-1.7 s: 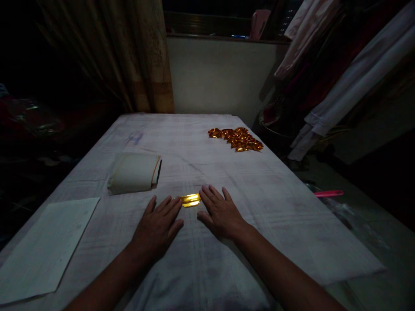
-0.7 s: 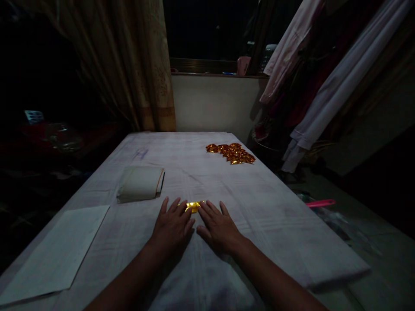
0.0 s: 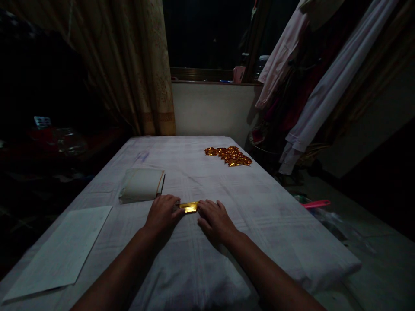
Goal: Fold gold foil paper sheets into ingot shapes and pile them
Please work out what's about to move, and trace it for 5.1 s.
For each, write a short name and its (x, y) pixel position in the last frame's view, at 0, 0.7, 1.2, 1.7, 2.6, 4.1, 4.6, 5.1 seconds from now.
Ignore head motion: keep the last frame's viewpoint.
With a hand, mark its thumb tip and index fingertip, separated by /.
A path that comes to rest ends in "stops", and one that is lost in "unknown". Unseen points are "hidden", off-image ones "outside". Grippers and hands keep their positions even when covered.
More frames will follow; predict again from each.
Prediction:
folded gold foil paper: (189, 207) (185, 193) (195, 194) (194, 195) (194, 192) (189, 193) (190, 196) (193, 192)
left hand: (181, 209)/(180, 205) (186, 203)/(185, 198) (189, 203)/(189, 197) (188, 200)/(191, 200) (184, 198)/(185, 195) stops
right hand: (201, 220)/(195, 206) (197, 187)/(196, 189) (196, 192)/(192, 194) (197, 192)/(196, 185) (199, 189)/(202, 189) (197, 199)/(194, 192) (198, 197)/(194, 196) (201, 197)/(196, 188)

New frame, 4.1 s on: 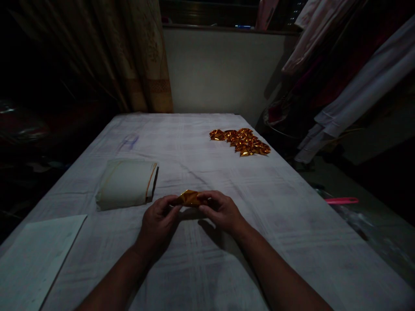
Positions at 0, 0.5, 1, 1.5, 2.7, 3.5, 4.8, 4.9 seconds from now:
folded gold foil paper: (189, 199) (190, 203) (194, 197) (193, 199) (192, 203) (196, 202) stops
left hand: (179, 205)/(179, 200) (179, 205)/(180, 201) (178, 205)/(180, 202) (179, 205)/(180, 203) (195, 224)/(195, 202) (190, 227)/(192, 205) (187, 227)/(192, 209) (187, 227)/(192, 209)
right hand: (200, 207)/(197, 197) (202, 204)/(196, 202) (205, 203)/(199, 191) (204, 204)/(198, 195) (193, 214)/(191, 196) (198, 217)/(202, 195) (203, 222)/(197, 209) (207, 220)/(202, 207)

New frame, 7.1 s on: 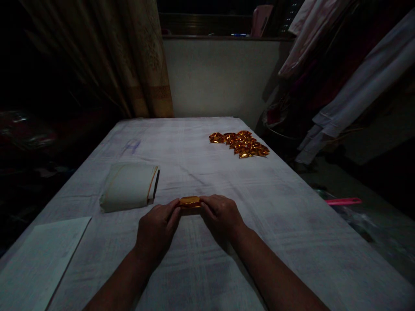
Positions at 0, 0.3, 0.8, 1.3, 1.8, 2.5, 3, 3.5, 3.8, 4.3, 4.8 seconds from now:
left hand: (178, 208)/(178, 200) (174, 206)/(175, 203) (175, 205)/(176, 204) (175, 206)/(176, 210) (175, 206)/(178, 208) (176, 207)/(178, 209) (178, 209)/(180, 212) (176, 206)/(177, 210) (178, 208)/(179, 212) (178, 208)/(179, 212) (178, 206)/(180, 207)
right hand: (203, 204)/(196, 201) (205, 204)/(198, 200) (204, 204)/(200, 206) (204, 203)/(201, 207) (202, 205)/(199, 209) (201, 205)/(197, 210) (201, 205)/(197, 210) (199, 208)/(197, 215) (199, 208)/(196, 214) (201, 206)/(197, 210) (204, 204)/(202, 208)

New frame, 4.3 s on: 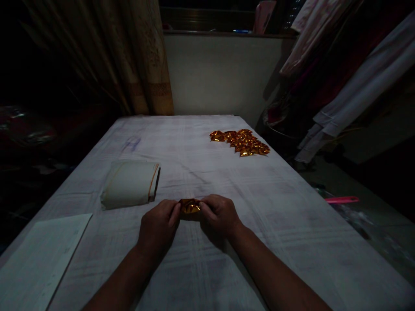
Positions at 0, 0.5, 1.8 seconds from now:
folded gold foil paper: (190, 206) (192, 205) (221, 144)
left hand: (179, 205)/(180, 209) (179, 204)/(181, 204) (164, 193)/(169, 200)
right hand: (202, 204)/(197, 207) (205, 202)/(203, 205) (231, 145)/(230, 143)

